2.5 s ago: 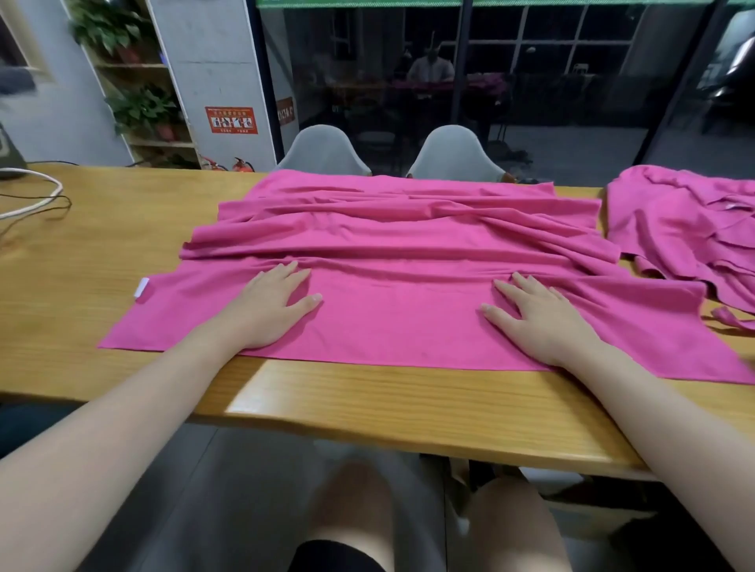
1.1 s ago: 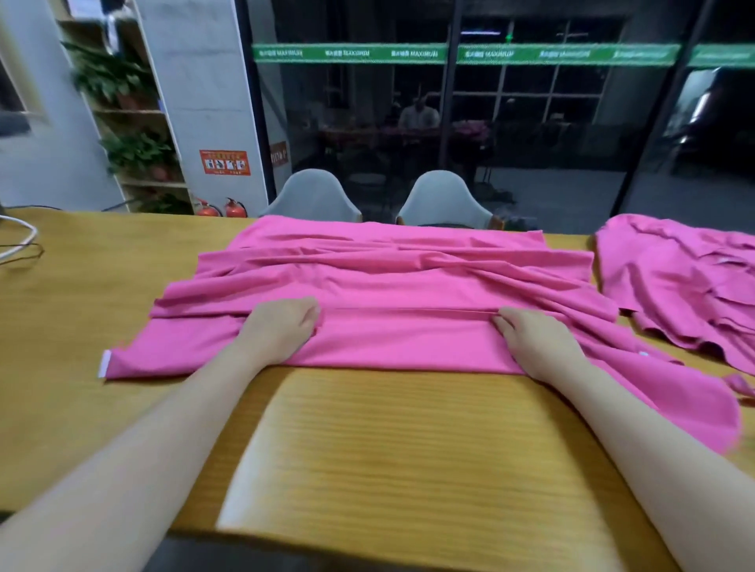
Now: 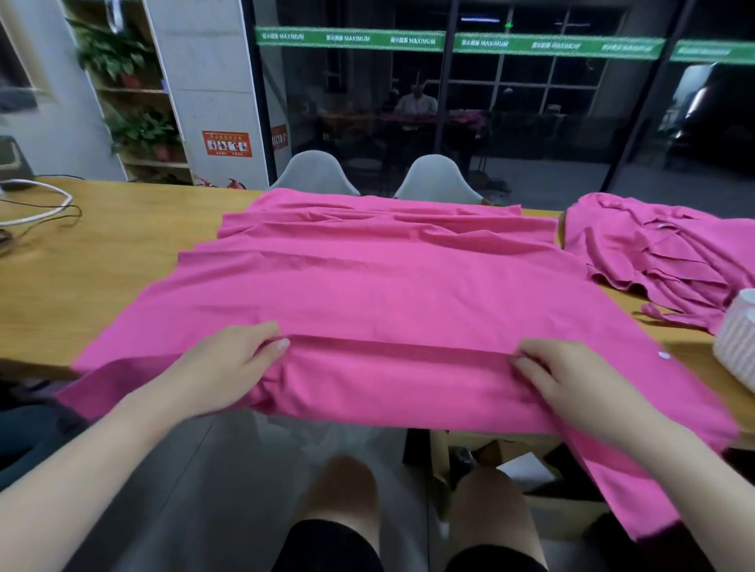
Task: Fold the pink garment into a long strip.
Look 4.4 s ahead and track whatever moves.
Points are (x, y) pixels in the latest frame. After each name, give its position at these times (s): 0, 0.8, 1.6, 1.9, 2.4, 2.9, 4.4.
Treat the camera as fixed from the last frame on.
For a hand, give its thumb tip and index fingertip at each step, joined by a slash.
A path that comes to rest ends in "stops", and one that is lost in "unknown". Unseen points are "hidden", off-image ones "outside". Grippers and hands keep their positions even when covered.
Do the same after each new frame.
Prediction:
pink garment: (401, 313) (397, 282) (388, 322) (396, 323) (395, 296) (393, 307) (400, 317)
left hand: (285, 340)/(262, 360) (325, 263)/(308, 273) (298, 328)/(278, 344) (299, 289)/(288, 308) (317, 272)/(306, 283) (318, 279)/(302, 290) (326, 270)/(313, 279)
right hand: (514, 360)/(532, 380) (479, 273)/(490, 278) (513, 350)/(521, 370) (528, 313)/(524, 325) (480, 277)/(492, 289) (487, 287)/(497, 298) (498, 285)/(513, 292)

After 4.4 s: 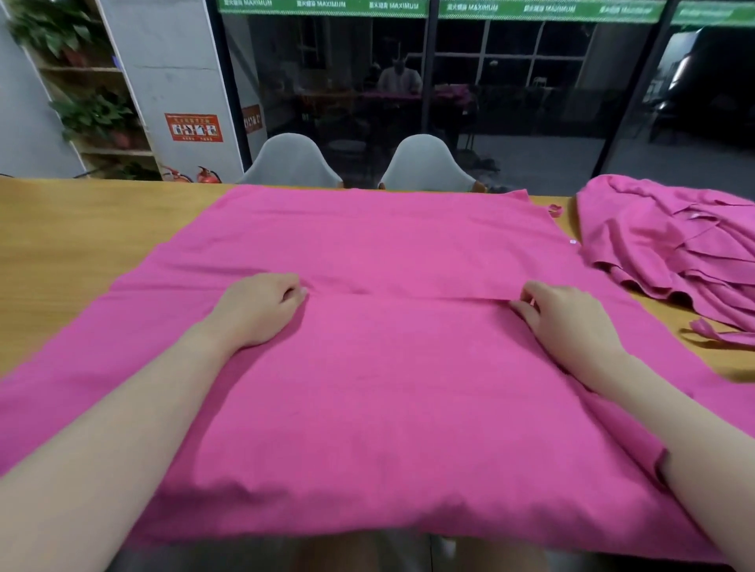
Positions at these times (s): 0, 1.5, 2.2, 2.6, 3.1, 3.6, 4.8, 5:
pink garment: (395, 348) (405, 409) (391, 379) (393, 428) (399, 437) (399, 374) (412, 458) (408, 440)
left hand: (301, 291)/(284, 304) (283, 288)/(257, 312) (290, 316)/(266, 331) (265, 374)/(233, 394) (247, 292)/(219, 316) (299, 294)/(277, 305) (262, 346)/(232, 364) (259, 270)/(236, 292)
right hand: (515, 304)/(533, 312) (592, 334)/(583, 332) (518, 329)/(544, 344) (562, 391)/(585, 419) (598, 307)/(610, 341) (517, 302)/(534, 317) (570, 364)/(592, 387) (575, 294)/(593, 317)

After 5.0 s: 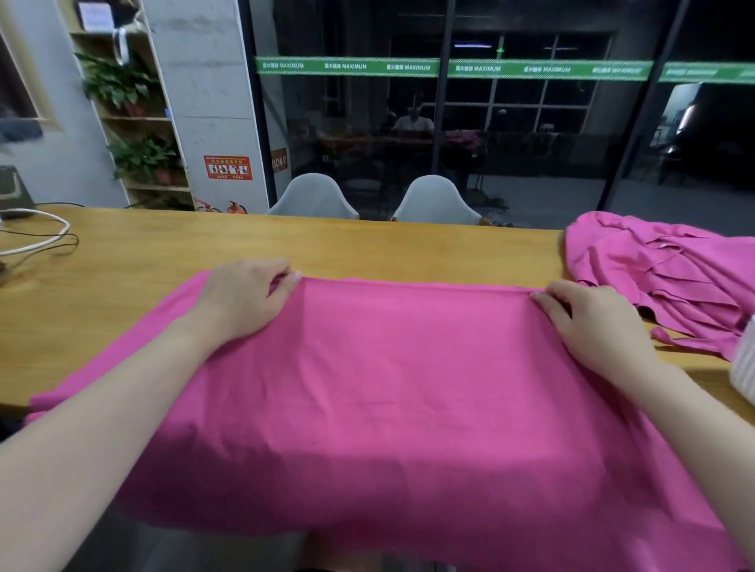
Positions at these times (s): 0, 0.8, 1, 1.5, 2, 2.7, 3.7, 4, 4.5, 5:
pink garment: (407, 407) (398, 386) (402, 398) (407, 449) (401, 428) (396, 421) (449, 417) (460, 421) (483, 428) (499, 422)
left hand: (298, 272)/(279, 289) (320, 295)/(301, 304) (315, 305)/(295, 316) (290, 353)/(265, 371) (283, 300)/(269, 311) (299, 315)/(281, 323) (490, 334)/(487, 330) (486, 335)/(487, 332) (547, 347)/(532, 348) (548, 341)/(536, 348)
right hand: (539, 296)/(554, 314) (503, 303)/(516, 318) (509, 313)/(523, 329) (531, 370)/(553, 394) (517, 311)/(532, 331) (497, 331)/(513, 340) (577, 434)/(594, 421) (644, 462)/(648, 448) (650, 450)/(682, 460) (694, 341)/(706, 349)

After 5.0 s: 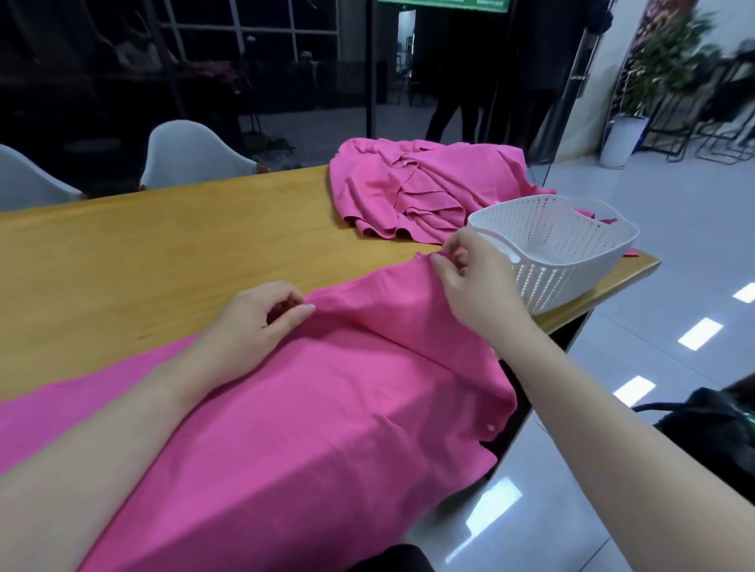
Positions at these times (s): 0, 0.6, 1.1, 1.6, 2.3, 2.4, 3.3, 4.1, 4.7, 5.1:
pink garment: (289, 425) (282, 414) (261, 436) (249, 455) (229, 463) (225, 464) (188, 483) (199, 471) (187, 481) (153, 513)
left hand: (314, 307)/(309, 316) (273, 278)/(248, 309) (238, 324)/(213, 351) (231, 329)/(203, 360) (192, 326)/(155, 360) (191, 334)/(148, 365) (129, 364)/(71, 390) (176, 336)/(127, 359) (180, 334)/(138, 353) outside
right hand: (434, 258)/(443, 263) (398, 259)/(404, 259) (391, 268)/(397, 272) (376, 268)/(387, 270) (374, 275)/(381, 278) (372, 273)/(379, 275) (370, 273)/(379, 279) (396, 260)/(415, 259) (181, 297)/(191, 319) (151, 362)/(148, 361)

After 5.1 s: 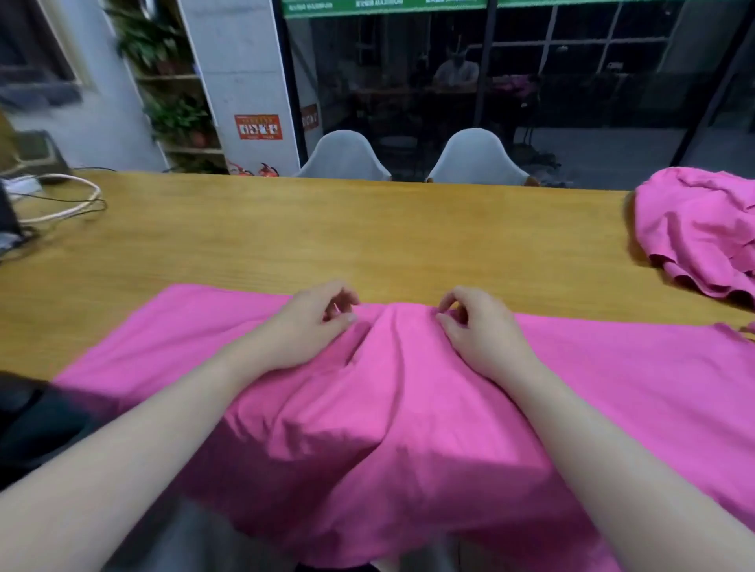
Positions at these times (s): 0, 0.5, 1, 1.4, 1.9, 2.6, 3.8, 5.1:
pink garment: (407, 425) (388, 424) (358, 421) (360, 419) (326, 405) (289, 393) (308, 390) (318, 385)
left hand: (352, 318)/(355, 311) (226, 343)/(205, 348) (191, 289)/(172, 296) (224, 312)/(215, 299) (225, 311)/(199, 313) (127, 311)/(144, 320) (162, 277)/(157, 287) (254, 323)/(253, 297)
right hand: (440, 318)/(439, 316) (428, 306)/(437, 300) (408, 314)/(410, 314) (420, 317)/(411, 306) (240, 313)/(240, 303) (255, 290)/(261, 306) (271, 279)/(290, 286) (278, 289)/(289, 287)

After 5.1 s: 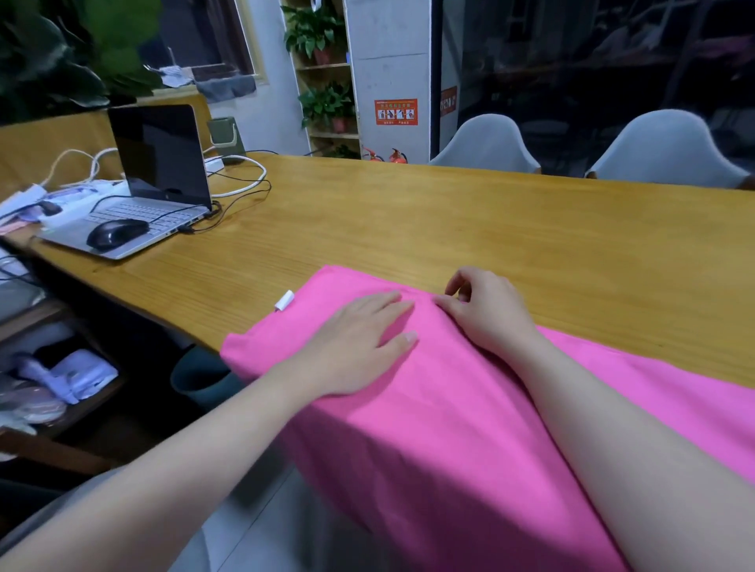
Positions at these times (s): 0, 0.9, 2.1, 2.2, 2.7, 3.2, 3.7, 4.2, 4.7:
pink garment: (472, 419) (543, 479) outside outside outside outside (609, 561) outside (599, 553)
left hand: (412, 334)/(409, 302) (409, 319)/(358, 278) (440, 404)/(422, 327) (426, 425)/(419, 335) (430, 361)/(425, 359) (428, 352)/(401, 365) (438, 340)/(431, 326) (450, 414)/(429, 343) (451, 386)/(438, 314)
right hand: (435, 296)/(448, 296) (736, 444)/(690, 384) outside outside outside outside outside outside outside

